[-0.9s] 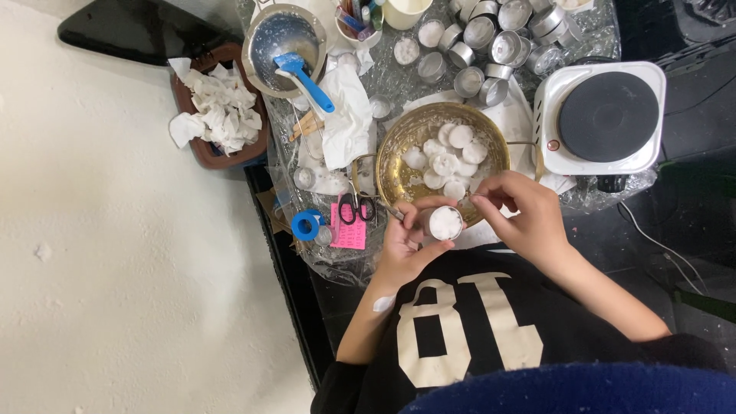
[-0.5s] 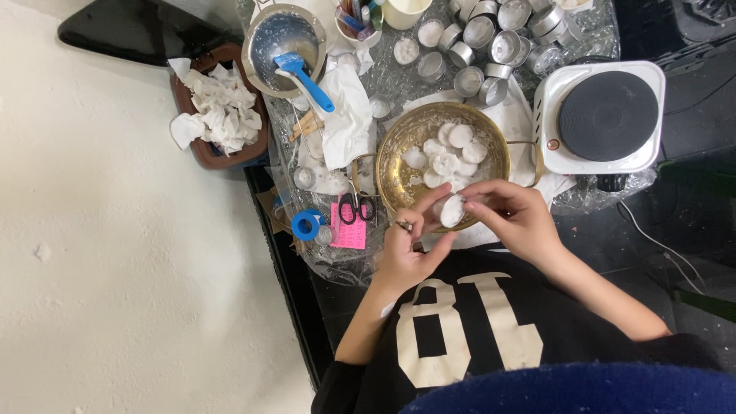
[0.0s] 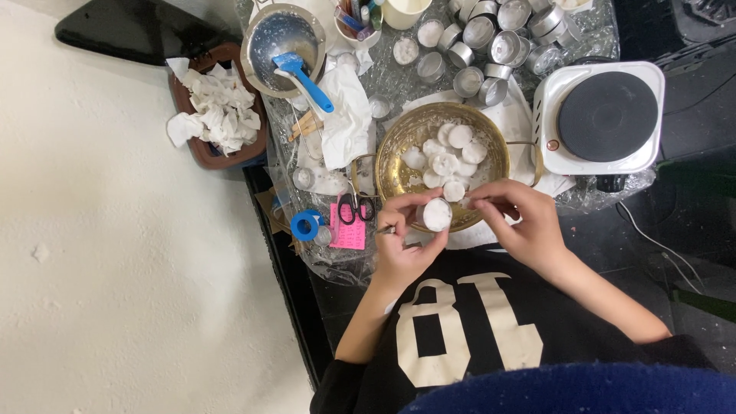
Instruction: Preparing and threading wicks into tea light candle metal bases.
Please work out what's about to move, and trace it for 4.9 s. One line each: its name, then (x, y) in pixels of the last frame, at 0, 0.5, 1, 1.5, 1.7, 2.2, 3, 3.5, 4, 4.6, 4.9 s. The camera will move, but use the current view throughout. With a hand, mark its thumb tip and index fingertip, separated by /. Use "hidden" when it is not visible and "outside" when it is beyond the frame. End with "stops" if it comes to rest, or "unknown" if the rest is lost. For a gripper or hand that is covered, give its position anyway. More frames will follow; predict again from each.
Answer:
slim metal tweezers: (388, 230) (400, 246) (402, 249) (396, 239) (400, 241) (396, 225) (398, 234) (387, 230) (393, 227) (412, 238) (415, 241)
short white wick: (460, 202) (453, 210) (452, 211) (453, 211) (455, 210) (462, 206) (471, 202) (470, 191) (456, 209) stops
left hand: (450, 224)/(408, 223) (446, 216)/(408, 226) (447, 217)/(412, 232) (451, 217)/(413, 231) (455, 216)/(416, 231) (459, 223)/(418, 227) (456, 224)/(417, 228) (447, 217)/(408, 221) (454, 219)/(413, 220) (456, 217)/(422, 231) (456, 216)/(424, 233)
right hand: (478, 205)/(473, 197) (476, 221)/(467, 212) (473, 219)/(467, 208) (471, 215)/(466, 208) (471, 215)/(466, 204) (473, 213)/(466, 202) (464, 219)/(462, 206) (466, 201)/(476, 194) (469, 218)/(462, 202) (470, 216)/(463, 211) (466, 216)/(465, 215)

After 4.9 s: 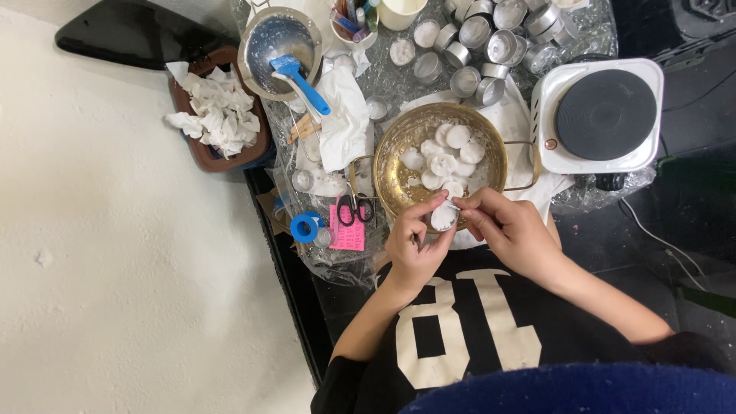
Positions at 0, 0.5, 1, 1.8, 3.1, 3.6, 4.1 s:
slim metal tweezers: (415, 240) (424, 236) (405, 220) (399, 216) (408, 224) (443, 225) (429, 233)
short white wick: (452, 205) (457, 197) (453, 195) (447, 186) hidden hidden hidden
left hand: (456, 215)/(423, 233) (461, 214)/(431, 231) (458, 211)/(423, 221) (452, 212)/(420, 216) (458, 227)/(420, 231) (457, 218)/(440, 219) (456, 226)/(441, 201)
right hand: (465, 215)/(465, 214) (466, 210)/(469, 210) (462, 207)/(471, 204) (477, 201)/(460, 180) (473, 217)/(465, 212) (470, 212)/(473, 209) (465, 217)/(468, 214)

